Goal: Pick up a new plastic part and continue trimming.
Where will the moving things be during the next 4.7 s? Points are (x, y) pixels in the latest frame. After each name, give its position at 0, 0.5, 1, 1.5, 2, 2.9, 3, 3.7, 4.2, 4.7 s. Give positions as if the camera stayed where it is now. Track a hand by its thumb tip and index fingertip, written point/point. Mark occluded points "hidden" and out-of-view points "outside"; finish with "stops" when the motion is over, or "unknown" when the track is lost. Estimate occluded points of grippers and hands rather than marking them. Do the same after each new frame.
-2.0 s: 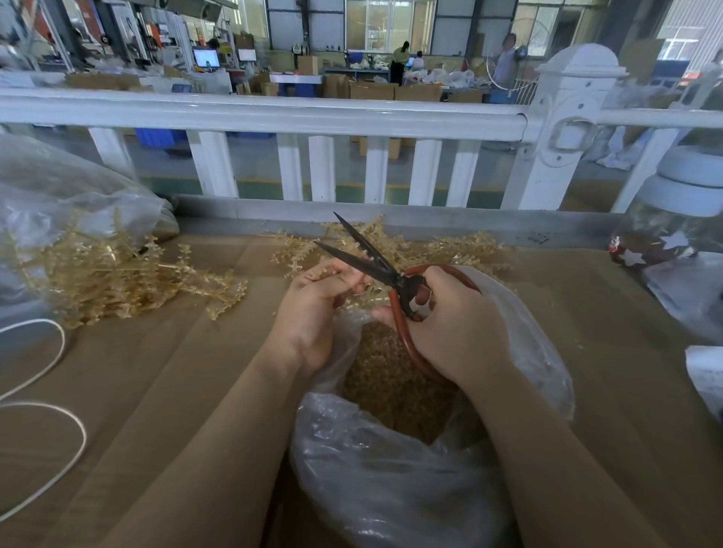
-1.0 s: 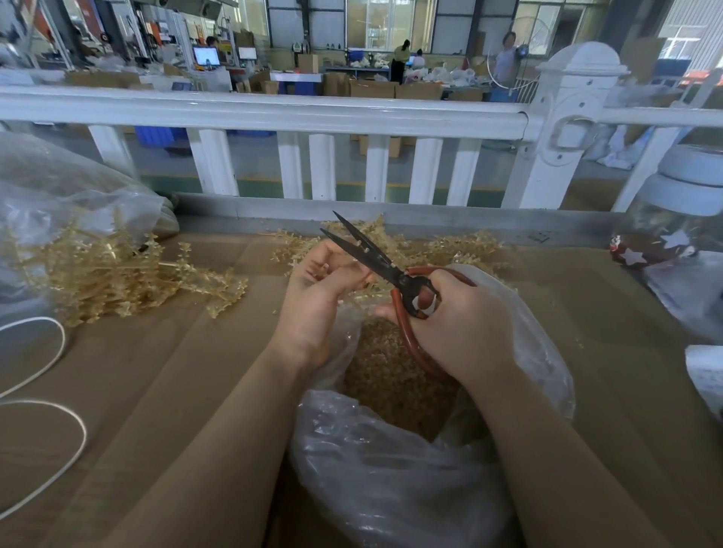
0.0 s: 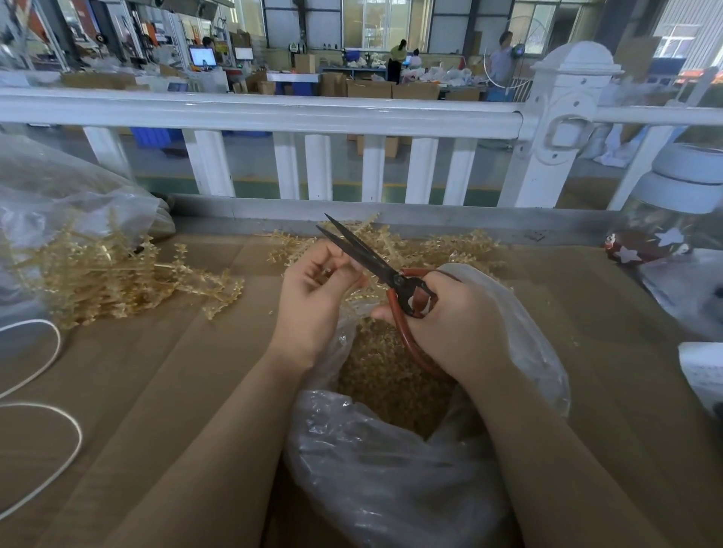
red-handled scissors: (400, 282) (417, 268) (448, 249) (438, 252) (400, 282) stops
golden plastic sprig: (364, 258) (374, 261) (385, 264) (384, 261) (363, 248) (360, 255) (361, 255) (360, 252) (362, 252) (364, 257)
left hand: (354, 268)/(360, 268) (363, 267)/(367, 262) (390, 289)/(389, 292) (389, 290)/(391, 284) (352, 264)/(355, 264) (355, 265)/(362, 263) (355, 265)/(362, 262) (356, 263)/(362, 264) (355, 263)/(361, 263) (359, 275)/(368, 268)
right hand: (371, 303)/(403, 301) (388, 287)/(400, 287) (412, 266)/(416, 278) (405, 268)/(410, 278) (372, 310)/(398, 286) (375, 308)/(403, 290) (375, 307)/(402, 289) (378, 300)/(410, 291) (375, 302)/(411, 298) (377, 301)/(418, 301)

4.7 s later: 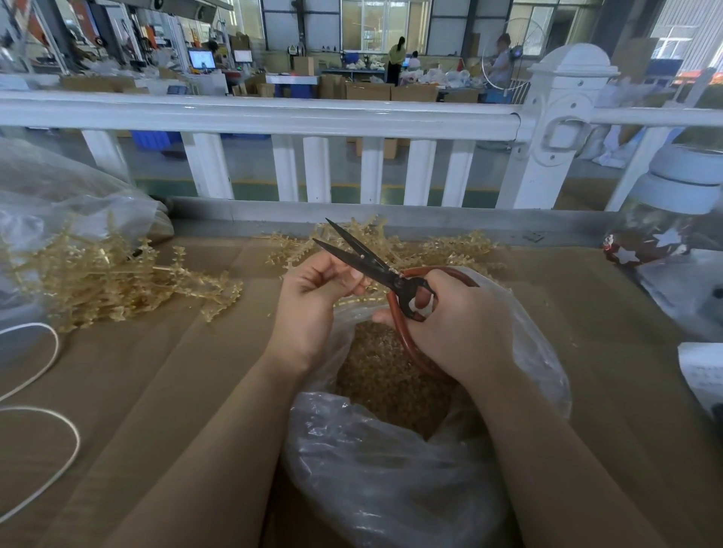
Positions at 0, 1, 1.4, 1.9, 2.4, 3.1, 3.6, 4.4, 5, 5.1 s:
red-handled scissors: (400, 284) (407, 272) (407, 272) (400, 282) (399, 281) (398, 280) (406, 270) (396, 284) stops
golden plastic sprig: (361, 260) (373, 264) (370, 263) (363, 263) (363, 262) (365, 263) (375, 267) (361, 265) stops
left hand: (356, 277)/(365, 271) (379, 289)/(384, 287) (365, 272)/(370, 274) (350, 265)/(357, 278) (350, 263)/(358, 268) (347, 262)/(355, 266) (371, 283)/(377, 284) (345, 269)/(346, 273) (345, 274)/(354, 270) (345, 275)/(356, 271)
right hand: (375, 303)/(416, 303) (387, 292)/(396, 296) (379, 294)/(397, 294) (371, 305)/(408, 292) (380, 302)/(417, 308) (371, 303)/(410, 310) (387, 289)/(396, 296) (373, 307)/(402, 292) (372, 306)/(415, 307) (371, 306)/(414, 307)

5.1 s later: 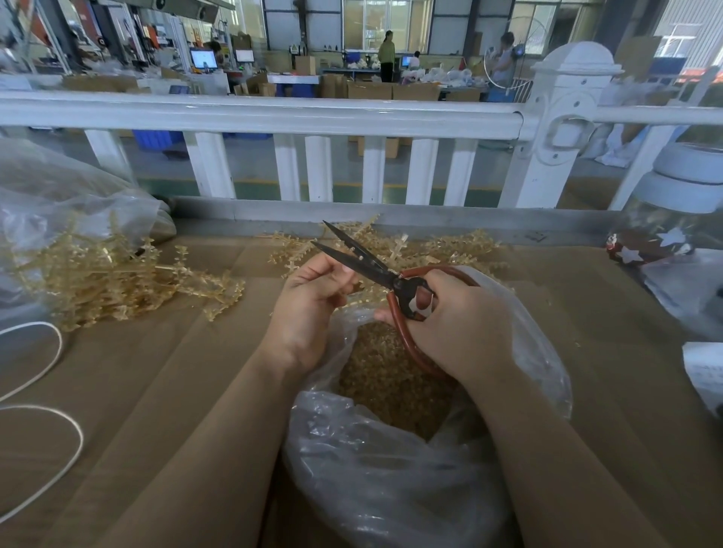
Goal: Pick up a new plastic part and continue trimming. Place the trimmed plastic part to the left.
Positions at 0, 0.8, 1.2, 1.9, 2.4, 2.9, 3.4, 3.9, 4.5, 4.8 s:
red-handled scissors: (399, 284) (401, 287) (402, 284) (404, 285) (403, 285) (407, 278) (446, 255) (441, 256) (430, 262) (424, 266)
golden plastic sprig: (368, 264) (364, 265) (367, 265) (369, 268) (364, 268) (365, 265) (365, 262) (359, 256) (280, 239) (196, 271)
left hand: (348, 274)/(359, 270) (336, 263)/(345, 256) (344, 261)/(355, 262) (342, 266)/(354, 271) (350, 269)/(363, 269) (336, 258)/(349, 262) (310, 251)/(323, 255) (307, 249)/(317, 253) (234, 241)/(241, 248) (153, 280)/(155, 273)
right hand: (374, 305)/(417, 306) (374, 305)/(404, 299) (375, 306)/(410, 300) (380, 302)/(409, 292) (376, 303)/(407, 296) (383, 301)/(408, 308) (416, 266)/(425, 288) (413, 271)/(424, 288) (403, 276)/(413, 291) (402, 274)/(409, 275)

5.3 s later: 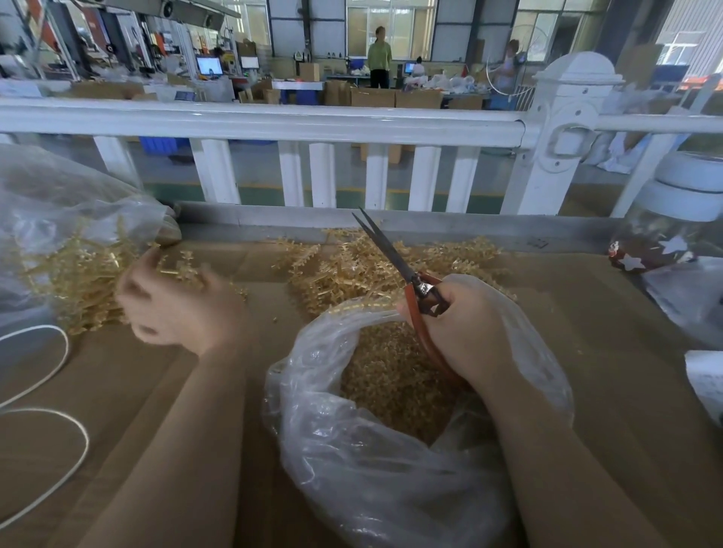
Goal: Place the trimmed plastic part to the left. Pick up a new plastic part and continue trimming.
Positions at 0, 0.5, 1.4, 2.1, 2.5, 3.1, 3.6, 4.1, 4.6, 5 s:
red-handled scissors: (416, 284) (416, 284) (446, 261) (462, 252) (435, 265) (436, 262) (438, 262) (442, 260) (434, 265) (430, 264)
golden plastic sprig: (202, 292) (202, 309) stops
golden plastic sprig: hidden (366, 281) (384, 278) (382, 275) (369, 283) (363, 280) (361, 287) (362, 300) (367, 310) (361, 307)
left hand: (197, 273)/(154, 255) (350, 294)/(371, 274) (389, 291)/(383, 286) (387, 291)/(377, 329) (378, 283)/(385, 277) (375, 282)/(377, 297) (394, 297)/(391, 292) (395, 295)/(388, 285) (402, 302)/(398, 294) (394, 302)/(393, 292)
right hand: (409, 291)/(428, 320) (404, 290)/(424, 317) (425, 266)/(411, 295) (421, 285)/(419, 276) (409, 294)/(403, 297) (407, 288)/(405, 288) (411, 295)/(407, 295) (409, 289)/(407, 291) (407, 293)/(404, 298) (401, 290)/(399, 291)

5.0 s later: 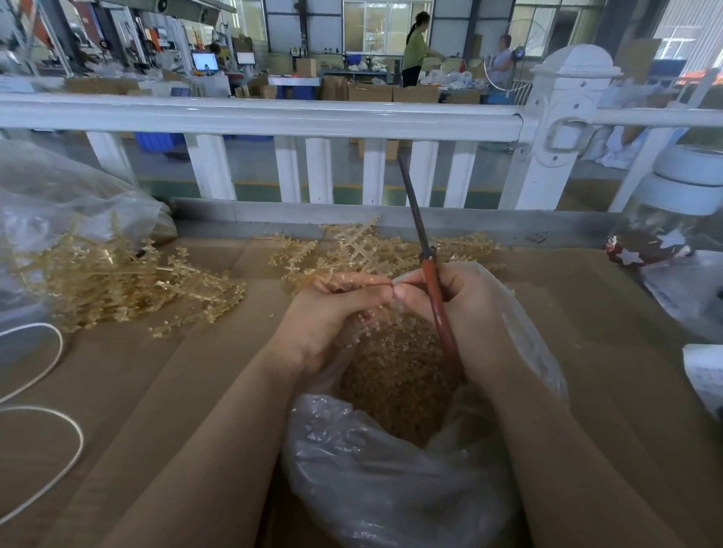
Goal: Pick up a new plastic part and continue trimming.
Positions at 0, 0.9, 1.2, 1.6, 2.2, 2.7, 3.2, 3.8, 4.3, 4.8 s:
red-handled scissors: (428, 259) (402, 288) stops
golden plastic sprig: (359, 303) (322, 269) (322, 269) (322, 270) (324, 270) (326, 272) (328, 273) (336, 271) stops
left hand: (393, 297)/(392, 287) (362, 277)/(354, 274) (360, 273)/(353, 272) (359, 273)/(356, 269) (362, 278)/(362, 276) (368, 285)/(372, 280) (366, 282)/(365, 274) (362, 269)/(363, 267) (355, 264)/(355, 267) (356, 266)/(353, 265)
right hand: (399, 285)/(397, 287) (377, 310)/(405, 293) (377, 310)/(408, 297) (375, 312)/(403, 298) (375, 309)/(399, 298) (375, 309)/(396, 292) (376, 310)/(397, 300) (379, 307)/(397, 295) (376, 308)/(400, 299) (375, 310)/(402, 300)

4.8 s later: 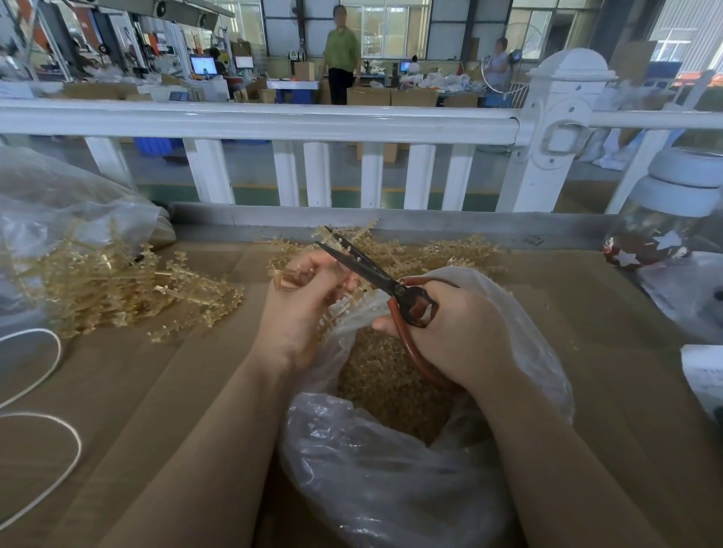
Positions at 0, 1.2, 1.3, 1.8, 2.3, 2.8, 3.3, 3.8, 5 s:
red-handled scissors: (401, 293) (402, 289) (403, 289) (402, 291) (401, 289) (403, 289) (401, 289) (401, 288) (410, 276)
golden plastic sprig: (337, 279) (350, 304) (351, 305) (352, 308) (355, 309) (356, 312) (357, 315) (357, 315) (363, 318)
left hand: (354, 269)/(351, 268) (368, 284)/(368, 283) (373, 283)/(370, 279) (360, 271)/(367, 268) (363, 273)/(370, 271) (351, 269)/(358, 265) (356, 274)/(363, 272) (356, 274)/(364, 276) (356, 277)/(364, 280)
right hand: (373, 313)/(401, 303) (385, 310)/(407, 302) (380, 309)/(408, 305) (381, 311)/(408, 306) (379, 310)/(407, 305) (378, 311)/(412, 302) (379, 310)/(409, 302) (377, 312)/(404, 301) (386, 297)/(402, 311)

